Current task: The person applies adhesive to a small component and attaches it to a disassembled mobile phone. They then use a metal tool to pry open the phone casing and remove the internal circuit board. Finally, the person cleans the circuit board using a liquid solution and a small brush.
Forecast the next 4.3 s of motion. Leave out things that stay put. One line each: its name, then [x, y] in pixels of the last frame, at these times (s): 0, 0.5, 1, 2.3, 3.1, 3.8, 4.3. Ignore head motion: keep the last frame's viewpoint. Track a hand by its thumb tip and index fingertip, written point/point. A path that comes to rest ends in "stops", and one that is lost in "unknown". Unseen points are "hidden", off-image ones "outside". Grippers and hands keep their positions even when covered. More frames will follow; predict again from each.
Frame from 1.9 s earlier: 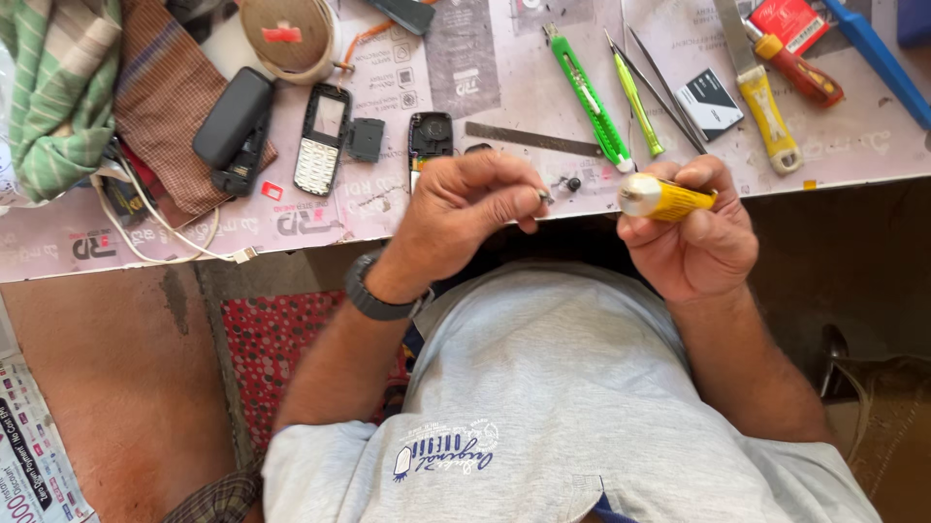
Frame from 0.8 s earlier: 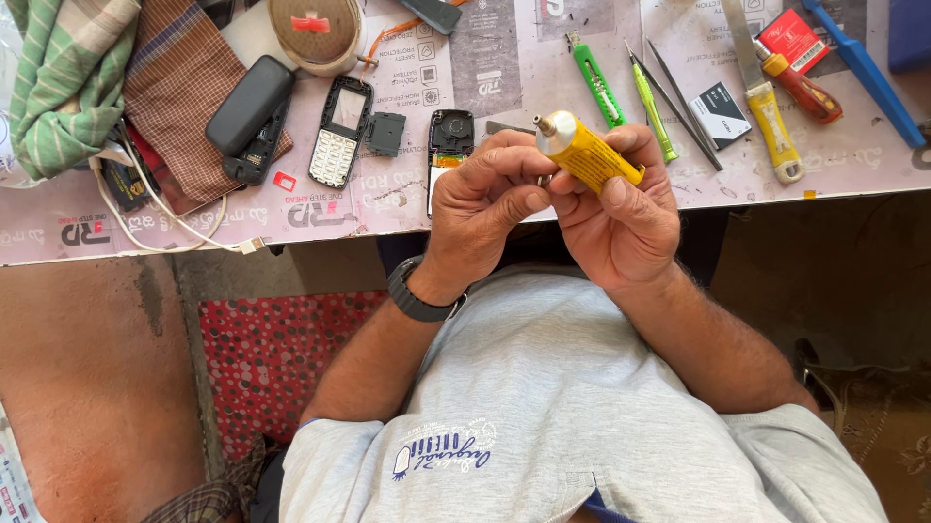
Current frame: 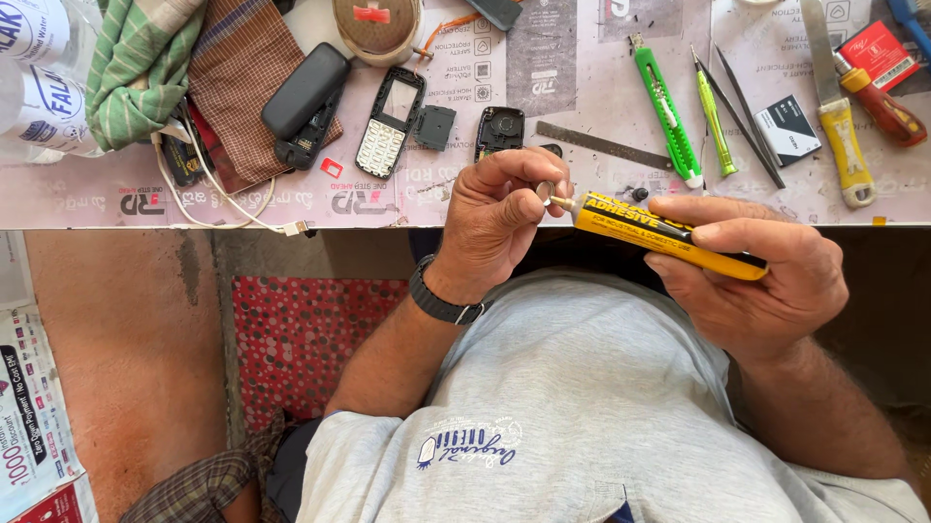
yellow adhesive tube: [662, 232] [652, 233] [651, 248] [807, 205] [807, 241] [728, 206] [734, 210]
small black tube cap: [639, 193] [639, 193] [639, 193] [639, 193] [639, 193] [664, 158] [664, 164]
small round metal component: [547, 193] [554, 195] [554, 204] hidden [673, 174] hidden hidden
left hand: [527, 206]/[551, 175] [538, 208]/[554, 181] [536, 212]/[555, 189] [573, 186]/[579, 182] [638, 199]/[656, 170] [671, 129]/[651, 159] [674, 146]/[648, 165]
right hand: [651, 255]/[712, 220] [639, 251]/[698, 230] [641, 273]/[692, 246] [855, 232]/[841, 222] [850, 258]/[822, 232] [721, 229]/[759, 200] [718, 229]/[769, 216]

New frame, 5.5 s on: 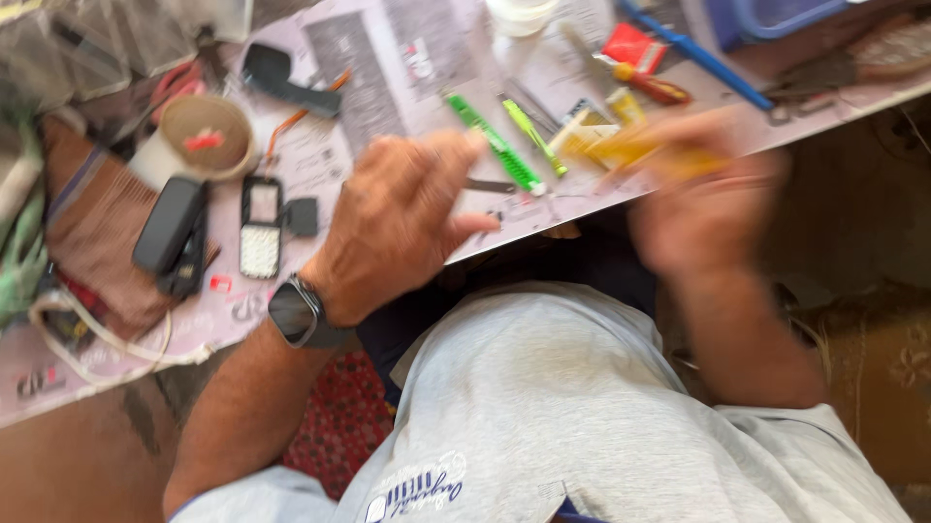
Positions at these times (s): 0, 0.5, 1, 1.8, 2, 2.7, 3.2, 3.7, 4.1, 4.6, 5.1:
small round metal component: hidden [396, 193] [396, 193] [396, 193] [396, 193] [396, 193] [396, 193] [387, 188] [380, 183] [372, 178] [355, 184]
black oval speaker piece: hidden [432, 181] [404, 180] [364, 179] [358, 177] [356, 175] [358, 173] [359, 172] [361, 172] [361, 173] [353, 176]
left hand: [489, 213]/[471, 159] [389, 186]/[357, 198] [389, 186]/[387, 170] [374, 185]/[349, 132] [370, 183]/[342, 131] [363, 184]/[349, 139] [367, 180]/[353, 139] [365, 180]/[355, 138] [364, 181]/[359, 138] [366, 184]/[368, 147] [365, 182]/[366, 153]

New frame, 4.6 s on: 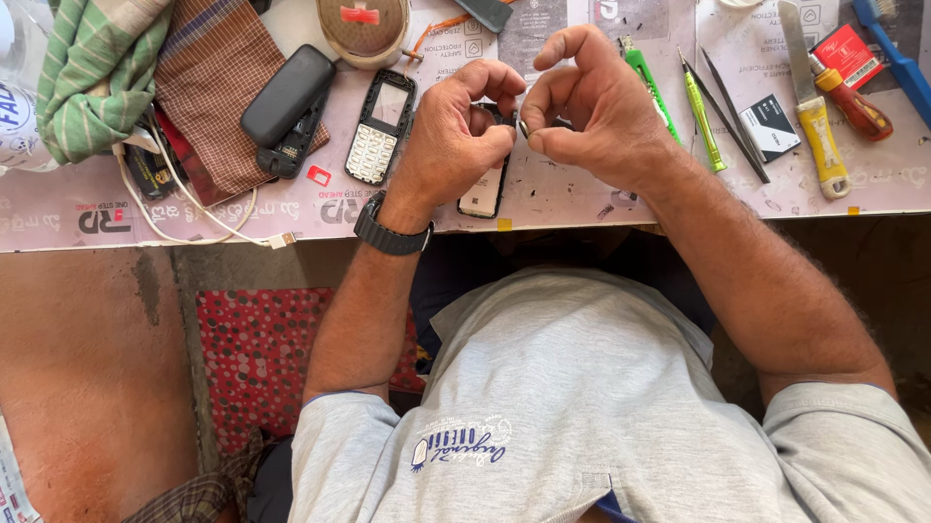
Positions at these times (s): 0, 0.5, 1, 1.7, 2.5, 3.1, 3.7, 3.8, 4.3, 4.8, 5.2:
left hand: [503, 131]/[522, 93] [501, 129]/[516, 98] [500, 126]/[514, 91] [493, 125]/[511, 90] [515, 122]/[517, 92] [514, 124]/[505, 70] [509, 116]/[503, 75] [504, 111]/[500, 72] [499, 105]/[494, 72] [504, 115]/[495, 70] [504, 115]/[494, 72]
right hand: [536, 143]/[537, 68] [514, 147]/[496, 109] [523, 134]/[514, 113] [521, 132]/[519, 112] [524, 124]/[529, 101] [524, 120]/[527, 91] [521, 123]/[528, 89] [521, 122]/[527, 90] [522, 123]/[523, 93] [523, 130]/[521, 103] [514, 126]/[520, 110]

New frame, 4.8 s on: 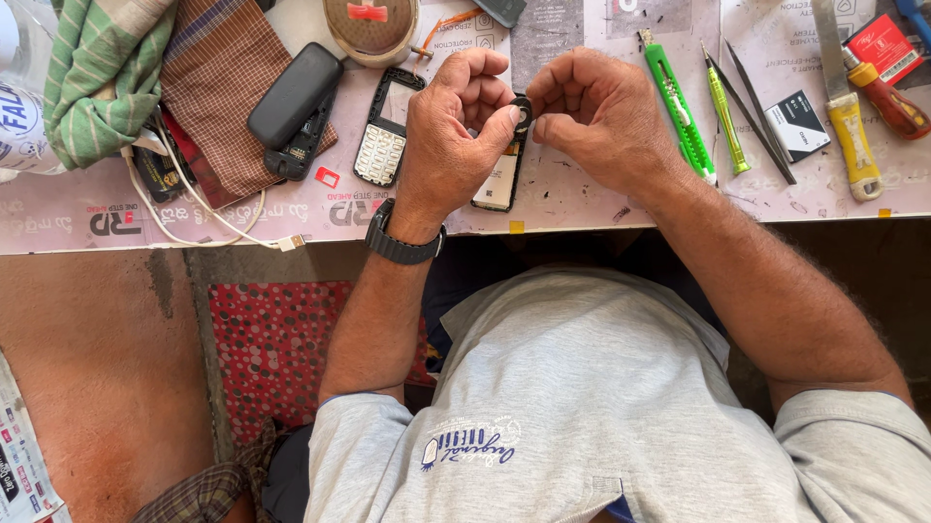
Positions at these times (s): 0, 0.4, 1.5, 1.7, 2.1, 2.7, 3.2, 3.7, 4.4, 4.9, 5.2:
left hand: [515, 110]/[506, 63] [515, 109]/[505, 64] [512, 107]/[500, 75] [512, 109]/[500, 78] [511, 110]/[500, 79] [511, 118]/[495, 82] [514, 132]/[514, 104] [515, 133]/[514, 99] [505, 114]/[492, 75] [507, 119]/[505, 91] [502, 134]/[504, 99]
right hand: [534, 125]/[533, 97] [525, 122]/[531, 106] [524, 130]/[539, 121] [524, 131]/[540, 121] [523, 133]/[535, 119] [526, 131]/[534, 107] [528, 136]/[541, 98] [525, 139]/[541, 99] [522, 143]/[536, 103] [515, 131]/[527, 100] [518, 133]/[530, 102]

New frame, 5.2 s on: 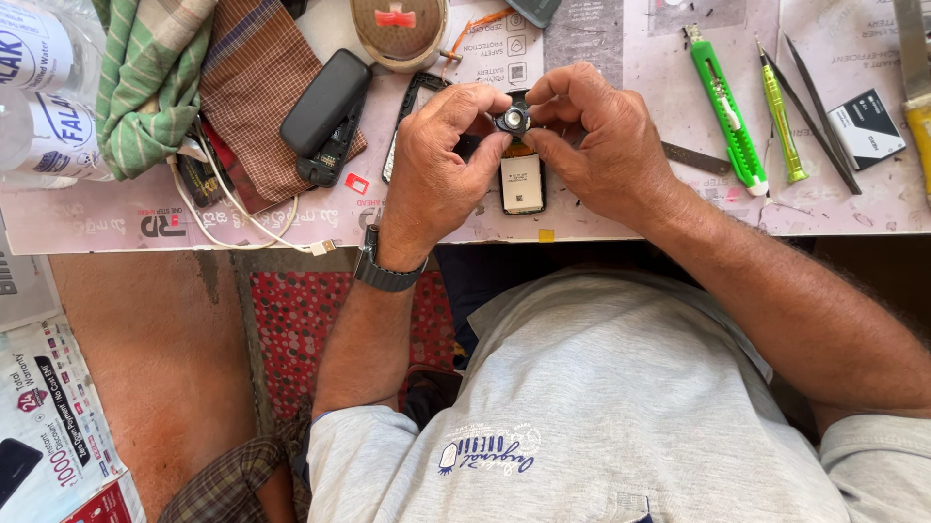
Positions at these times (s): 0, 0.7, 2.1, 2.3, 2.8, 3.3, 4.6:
left hand: [507, 136]/[507, 101] [503, 140]/[499, 126] [518, 153]/[501, 98] [523, 142]/[504, 116] [512, 147]/[511, 118] [520, 154]/[515, 116] [514, 133]/[499, 120]
right hand: [526, 133]/[538, 100] [520, 152]/[532, 108] [529, 134]/[551, 104] [529, 131]/[555, 97] [523, 142]/[542, 104] [528, 141]/[541, 102] [530, 134]/[538, 101]

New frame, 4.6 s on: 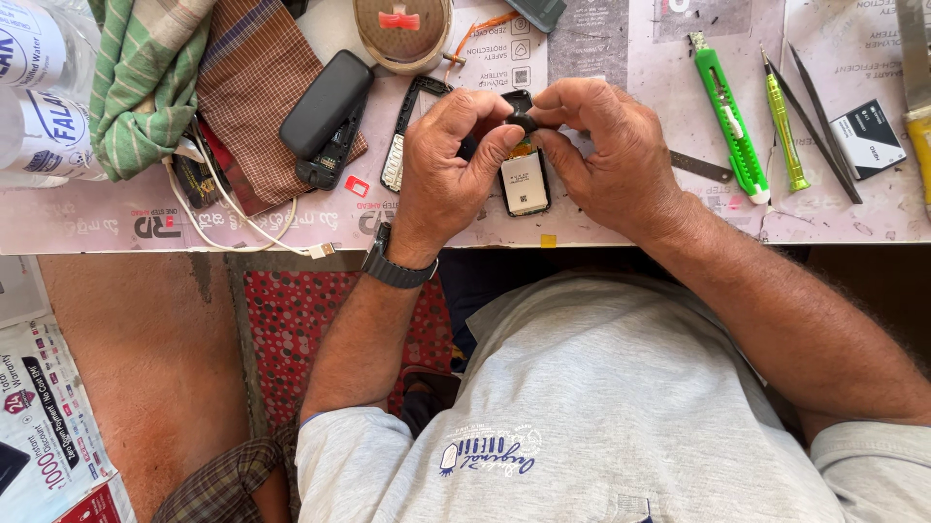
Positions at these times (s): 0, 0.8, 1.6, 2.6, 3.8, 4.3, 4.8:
black oval speaker piece: [522, 123] [561, 106] hidden hidden hidden hidden hidden
opened phone body with white screen backing: [521, 155] [521, 155] [525, 143] [517, 141] [535, 123] stops
left hand: [524, 134]/[508, 119] [499, 161]/[484, 162] [538, 157]/[508, 141] [496, 120]/[515, 123] [502, 131]/[527, 109] [507, 131]/[528, 108] [511, 136]/[529, 107]
right hand: [539, 135]/[549, 102] [597, 100]/[588, 90] [556, 114]/[535, 77] [559, 170]/[568, 134] [583, 158]/[580, 117] [583, 159]/[585, 107] [589, 150]/[599, 105]

